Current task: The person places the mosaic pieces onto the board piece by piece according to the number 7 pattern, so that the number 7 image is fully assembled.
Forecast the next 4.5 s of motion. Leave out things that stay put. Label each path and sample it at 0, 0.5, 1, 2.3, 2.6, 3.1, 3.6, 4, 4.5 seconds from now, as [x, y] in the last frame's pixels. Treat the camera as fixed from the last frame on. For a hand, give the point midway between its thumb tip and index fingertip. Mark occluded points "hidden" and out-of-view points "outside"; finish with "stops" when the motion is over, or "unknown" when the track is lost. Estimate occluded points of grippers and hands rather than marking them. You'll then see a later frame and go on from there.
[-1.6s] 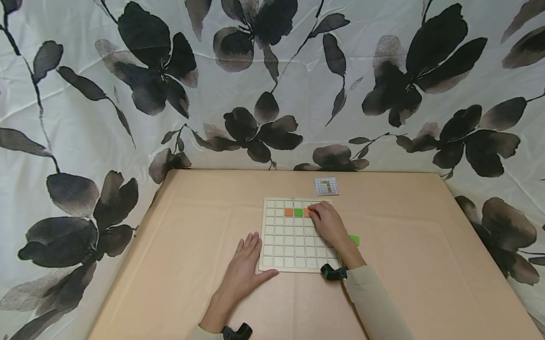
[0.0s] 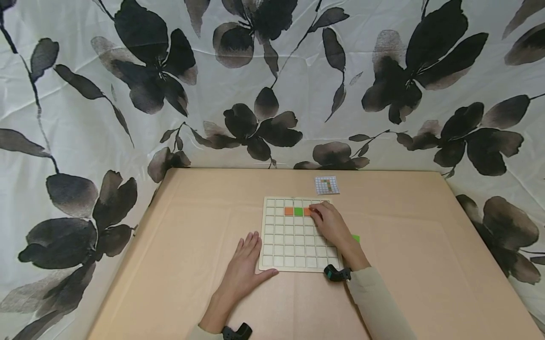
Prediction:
right hand: [309, 211] [311, 212] [315, 214] [326, 218] [330, 220] [334, 224] [339, 227] [341, 230] [347, 235]

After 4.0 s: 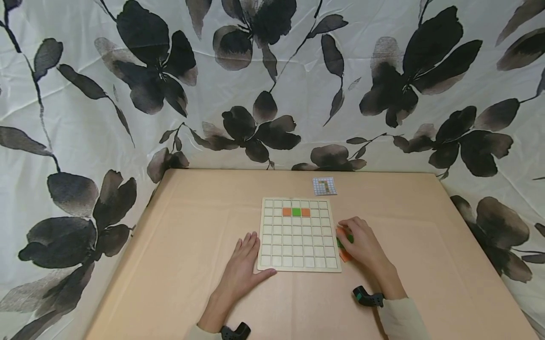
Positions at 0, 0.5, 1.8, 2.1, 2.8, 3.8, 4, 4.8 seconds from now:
green square mosaic tile: [351, 238] [351, 238] [352, 243] [351, 241] [352, 237] [343, 230] [340, 229] [327, 224]
right hand: [338, 230] [344, 235] [348, 245] [348, 243] [347, 239] [340, 232] [338, 231] [324, 226]

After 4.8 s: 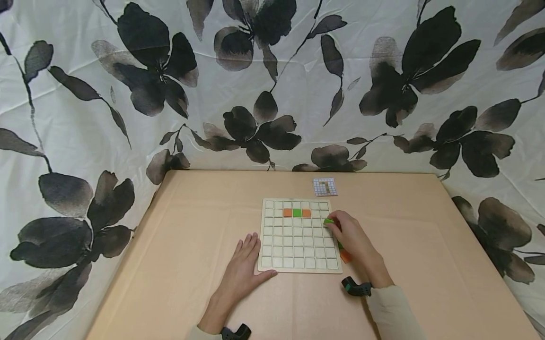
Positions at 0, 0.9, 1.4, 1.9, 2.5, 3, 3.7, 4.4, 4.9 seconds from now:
green square mosaic tile: [329, 222] [317, 222] [312, 222] [310, 222] stops
right hand: [326, 224] [316, 222] [312, 222] [309, 221] stops

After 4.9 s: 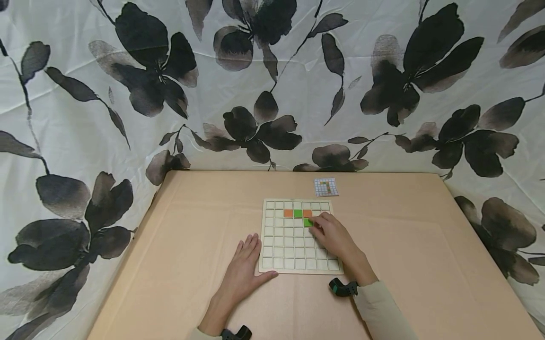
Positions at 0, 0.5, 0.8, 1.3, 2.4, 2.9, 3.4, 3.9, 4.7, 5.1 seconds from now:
right hand: [308, 226] [309, 227] [311, 227] [317, 229] [334, 234] [339, 235] stops

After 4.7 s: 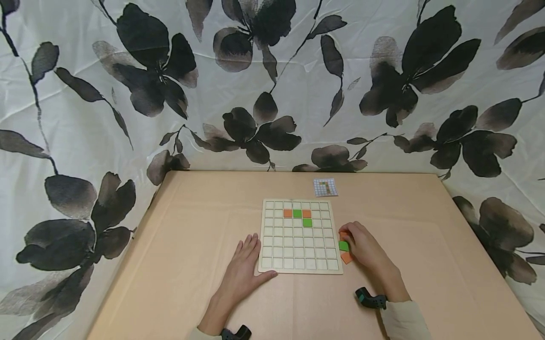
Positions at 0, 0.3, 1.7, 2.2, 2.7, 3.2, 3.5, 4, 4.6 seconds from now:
orange square mosaic tile: [344, 235] [344, 233] [340, 230] [335, 227] [330, 228] [325, 229] [321, 230] [318, 229] [312, 227]
right hand: [341, 236] [341, 235] [338, 232] [333, 229] [329, 229] [323, 229] [320, 230] [317, 228] [312, 227]

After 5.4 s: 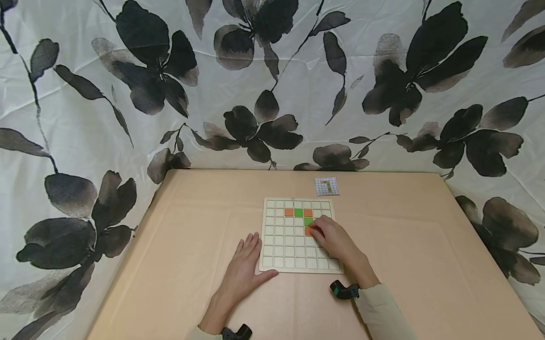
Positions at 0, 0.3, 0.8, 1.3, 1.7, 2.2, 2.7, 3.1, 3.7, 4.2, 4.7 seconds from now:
right hand: [308, 232] [308, 232] [308, 233] [308, 233] [308, 234] [310, 234] [311, 234] [316, 233] stops

